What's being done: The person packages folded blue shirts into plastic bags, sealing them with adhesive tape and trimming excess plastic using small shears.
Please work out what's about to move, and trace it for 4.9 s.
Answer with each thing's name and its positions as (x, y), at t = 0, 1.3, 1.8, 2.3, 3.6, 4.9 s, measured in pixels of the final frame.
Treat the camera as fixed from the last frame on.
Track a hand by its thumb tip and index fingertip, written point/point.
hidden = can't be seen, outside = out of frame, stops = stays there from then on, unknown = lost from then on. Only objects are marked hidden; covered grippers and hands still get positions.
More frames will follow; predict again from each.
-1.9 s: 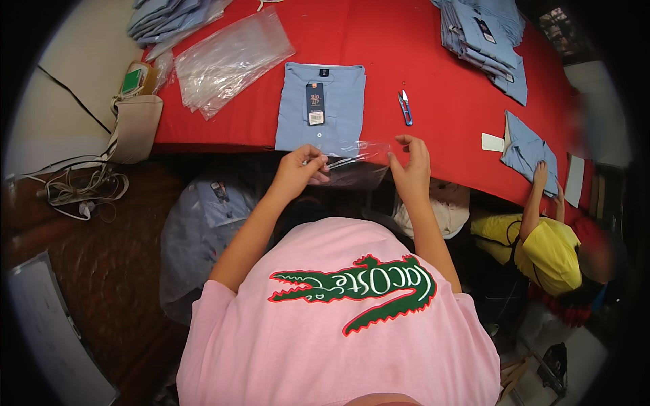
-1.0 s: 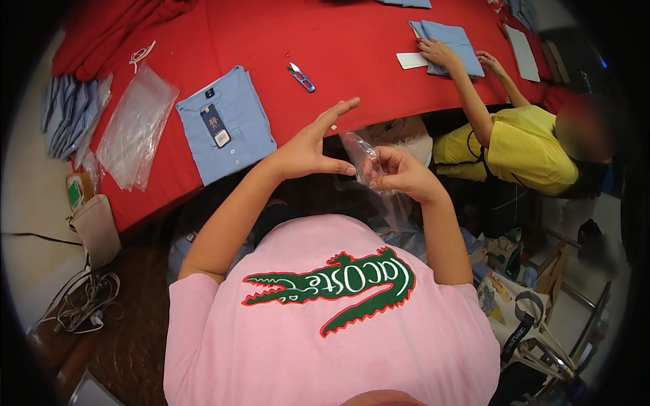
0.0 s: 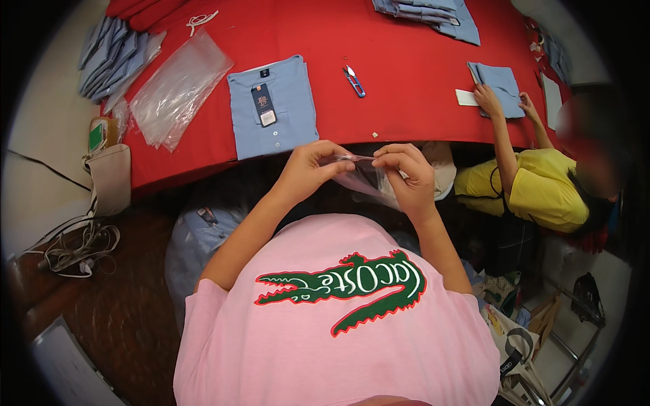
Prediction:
clear plastic bag: (366, 180) (334, 187) (325, 182) (321, 180) (303, 184) (269, 129)
left hand: (349, 169)/(352, 161) (320, 186)/(317, 186) (313, 179)/(316, 175) (315, 175)/(317, 172) (282, 185)/(284, 184) (233, 131)/(229, 136)
right hand: (383, 167)/(380, 163) (377, 112)/(376, 107) (342, 161)/(336, 167) (344, 167)/(342, 169) (329, 172)/(329, 168) (303, 102)/(304, 105)

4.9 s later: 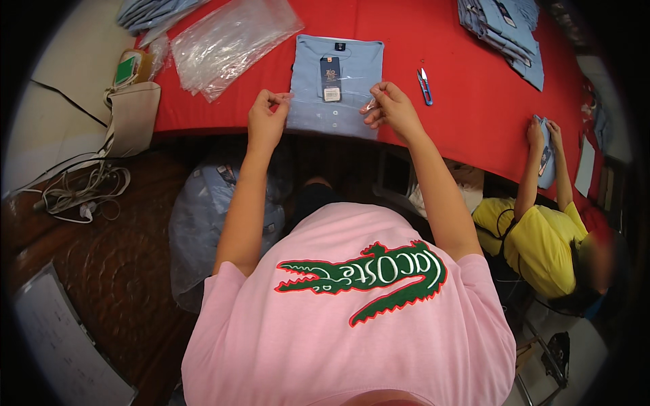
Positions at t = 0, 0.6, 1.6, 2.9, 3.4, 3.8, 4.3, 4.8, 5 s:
clear plastic bag: (328, 108) (342, 164) (337, 136) (336, 148) (341, 134) (340, 135) (340, 129) (339, 123) (339, 123)
folded blue shirt with tag: (334, 86) (334, 86) (334, 86) (338, 106) stops
left hand: (288, 98)/(282, 103) (314, 146)/(313, 153) (294, 126)/(289, 128) (296, 121)/(292, 117) (301, 110)/(297, 107) (303, 110)/(301, 110) (309, 107)/(304, 105) (308, 103)/(304, 98) (307, 94)/(303, 90)
right hand: (371, 91)/(370, 94) (382, 158)/(387, 159) (375, 117)/(379, 116) (380, 135)/(384, 134) (384, 118)/(385, 118) (383, 105)/(383, 106) (381, 101)/(387, 101) (384, 95)/(386, 94) (385, 87)/(388, 85)

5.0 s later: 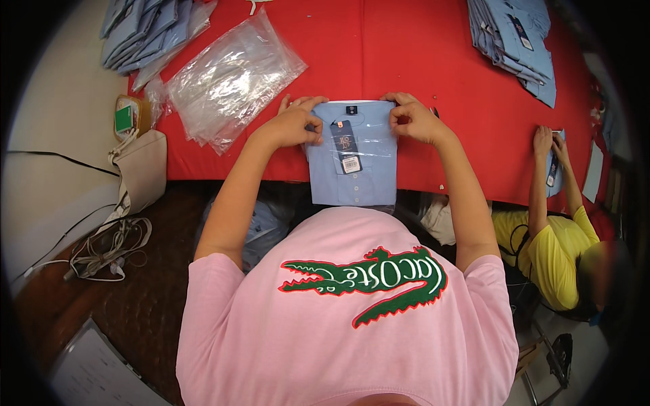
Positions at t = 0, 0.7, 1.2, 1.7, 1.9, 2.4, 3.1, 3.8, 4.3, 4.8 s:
clear plastic bag: (352, 171) (404, 96) (378, 162) (364, 161) (359, 132) (351, 120) (364, 157) (373, 126) (369, 105) (379, 106)
folded blue shirt with tag: (351, 152) (398, 86) (370, 114) (361, 123) (358, 112) (356, 104) (364, 131) (370, 118) (367, 104) (375, 105)
left hand: (319, 142)/(314, 137) (307, 27)/(288, 23) (317, 175)/(317, 167) (352, 110)/(356, 87) (362, 105)/(363, 78) (366, 108)/(368, 80) (311, 170)/(314, 160) (325, 118)/(323, 119) (364, 145)/(361, 109) (335, 134)/(319, 111)
right hand: (396, 128)/(399, 126) (494, 53)/(500, 50) (409, 176)/(413, 174) (382, 120)/(388, 94) (359, 106)/(370, 80) (362, 107)/(371, 80) (390, 179)/(384, 168) (401, 116)/(404, 119) (366, 145)/(376, 116) (380, 166)/(392, 126)

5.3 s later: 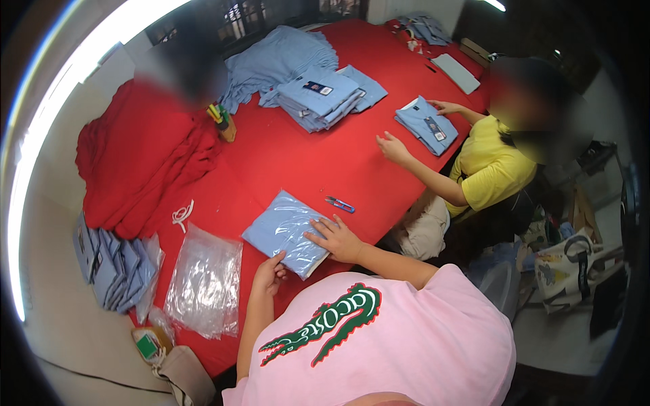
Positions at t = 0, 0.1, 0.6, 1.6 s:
clear plastic bag: (289, 233) (288, 234) (368, 160) (399, 53)
folded blue shirt with tag: (289, 233) (288, 234) (368, 160) (399, 53)
left hand: (282, 251)/(280, 259) (272, 245)/(273, 256) (246, 244)/(260, 242) (527, 233)/(524, 221)
right hand: (324, 252)/(306, 232) (320, 244)/(303, 225) (367, 166)/(363, 162) (304, 194)/(295, 199)

